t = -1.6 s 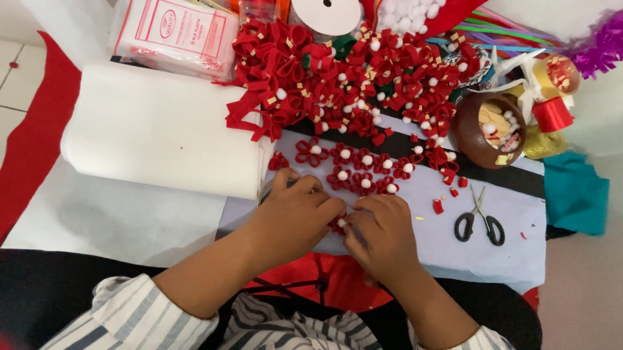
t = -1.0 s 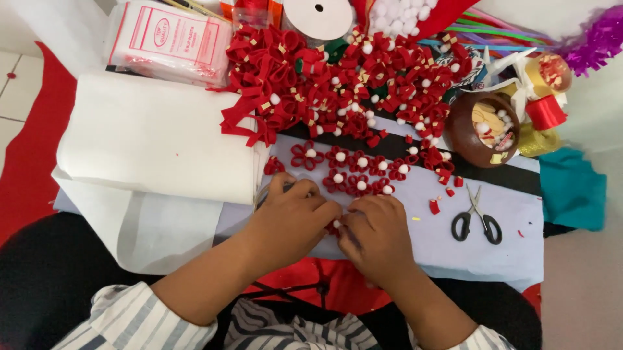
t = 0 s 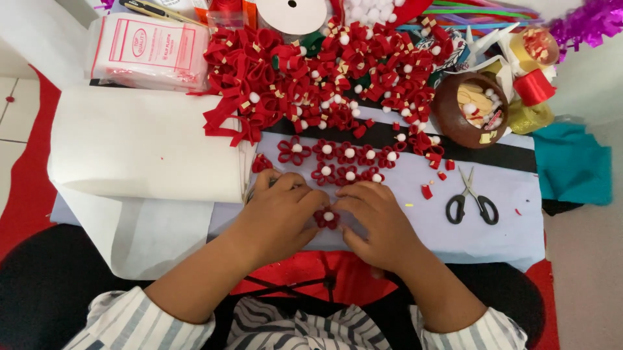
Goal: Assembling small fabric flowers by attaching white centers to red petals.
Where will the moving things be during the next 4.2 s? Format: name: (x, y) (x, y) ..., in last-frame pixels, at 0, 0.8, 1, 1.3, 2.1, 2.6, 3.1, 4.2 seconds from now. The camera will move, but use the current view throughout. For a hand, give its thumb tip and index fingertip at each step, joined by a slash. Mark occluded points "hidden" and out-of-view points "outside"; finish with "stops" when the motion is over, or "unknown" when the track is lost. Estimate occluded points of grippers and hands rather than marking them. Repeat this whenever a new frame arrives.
left hand: (315, 229)/(320, 205) (322, 223)/(323, 203) (329, 221)/(326, 207) (335, 220)/(326, 206) (330, 225)/(325, 209) (329, 216)/(328, 215) (329, 220)/(327, 214) (322, 222)/(325, 209)

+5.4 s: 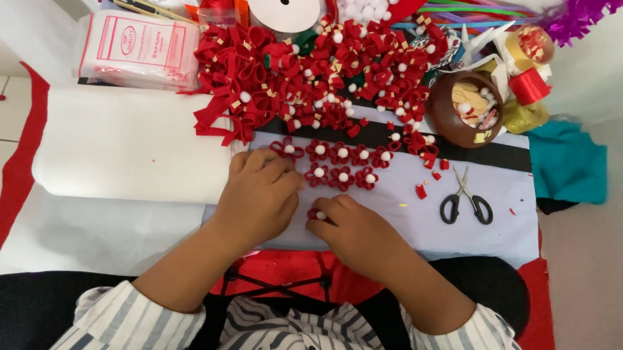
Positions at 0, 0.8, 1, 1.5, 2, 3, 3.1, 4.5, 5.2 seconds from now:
red fabric flower with white center: (318, 215) (396, 181) (396, 183) (397, 181) (390, 181) stops
left hand: (295, 181)/(300, 185) (314, 209)/(314, 214) (319, 215)/(319, 218) (318, 234)/(320, 227) stops
right hand: (323, 228)/(311, 225) (406, 192)/(398, 167) (421, 187)/(414, 174) (417, 198)/(395, 169) (398, 199)/(393, 167) (393, 198)/(387, 169) (393, 198)/(387, 172) stops

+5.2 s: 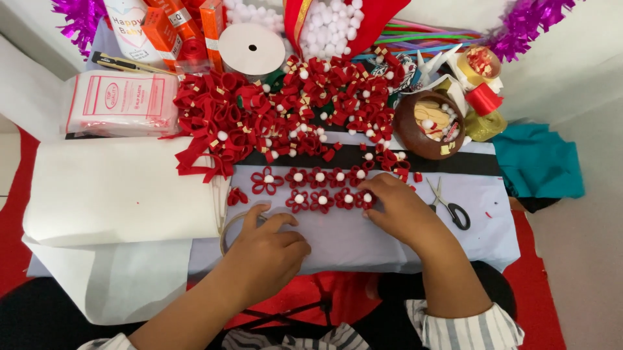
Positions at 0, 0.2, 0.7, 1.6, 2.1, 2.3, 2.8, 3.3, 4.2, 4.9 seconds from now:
right hand: (369, 215)/(359, 190) (367, 213)/(359, 190) (392, 197)/(387, 167) (378, 178)/(371, 173) (391, 169)/(384, 160) (391, 165)/(384, 160) (455, 159)/(452, 149) (396, 167)/(393, 162) (383, 152)/(384, 142) (410, 140)/(406, 140)

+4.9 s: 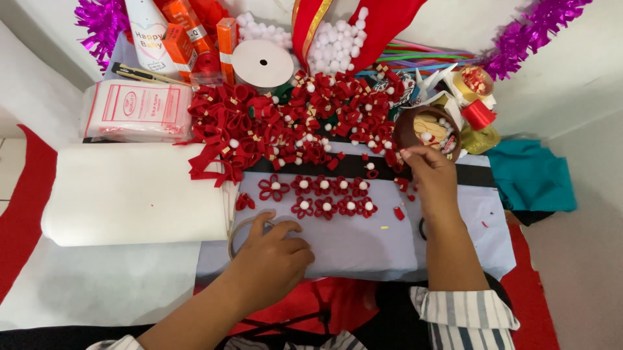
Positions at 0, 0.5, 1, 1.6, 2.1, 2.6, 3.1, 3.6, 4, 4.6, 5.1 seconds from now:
small red fabric petal loop: (402, 156) (354, 196) (299, 243) stops
small red fabric petal loop: hidden hidden hidden hidden hidden hidden hidden hidden (327, 145) (341, 245) (318, 244)
left hand: (302, 265)/(306, 261) (292, 241)/(293, 236) (288, 242)/(290, 239) (292, 240)/(290, 241) (295, 241)/(289, 241) (291, 246)/(283, 246) (284, 246)/(281, 249) (283, 247)/(281, 250) (287, 250)/(282, 254) (291, 244)/(285, 243) (288, 239)/(286, 239)
right hand: (409, 153)/(405, 153) (310, 261)/(304, 254) (311, 255)/(307, 241) (307, 243)/(310, 239) (306, 242)/(304, 239) (334, 204)/(332, 196) (327, 140)/(332, 142) (293, 153)/(306, 153) (334, 146)/(329, 148) (346, 249)/(342, 243) (326, 236)/(315, 236)

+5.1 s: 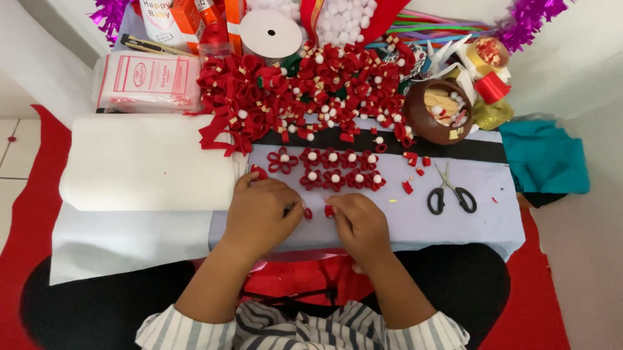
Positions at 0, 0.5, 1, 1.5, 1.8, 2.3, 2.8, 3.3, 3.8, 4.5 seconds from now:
small red fabric petal loop: (329, 211) (321, 211) (319, 215) (319, 215) (319, 215) (318, 216) (317, 214) stops
left hand: (300, 206)/(297, 207) (299, 207)/(301, 202) (298, 211)/(303, 203) (301, 215)/(305, 204) stops
right hand: (336, 204)/(326, 204) (321, 217)/(325, 211) (337, 222)/(330, 214) (331, 213)/(331, 217) (327, 214)/(326, 219) (323, 220)/(320, 219) (322, 216)/(319, 216) (317, 212)/(314, 214) (315, 213)/(316, 216) (321, 216)/(316, 219)

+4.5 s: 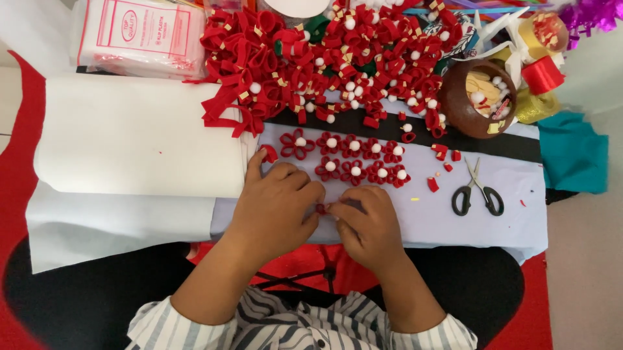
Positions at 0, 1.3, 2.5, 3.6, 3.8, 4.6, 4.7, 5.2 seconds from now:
small red fabric petal loop: (320, 209) (323, 210) (321, 210) (321, 208) (322, 209) (347, 222) (344, 217) (336, 209)
small red fabric petal loop: (328, 208) (331, 208) (331, 210) (331, 207) (332, 209) (350, 225) (347, 220) (338, 211)
left hand: (314, 212)/(316, 200) (317, 210)/(323, 206) (317, 211)/(317, 201) (313, 206)/(318, 195) (309, 202)/(318, 203) (341, 228)/(346, 214) (340, 221)/(343, 212) (328, 213)/(340, 207)
right hand: (339, 211)/(332, 214) (340, 206)/(336, 207) (334, 209)/(333, 212) (334, 210)/(334, 209) (335, 209)/(335, 212) (361, 236)/(364, 225) (410, 208)/(428, 200) (460, 206)/(486, 195)

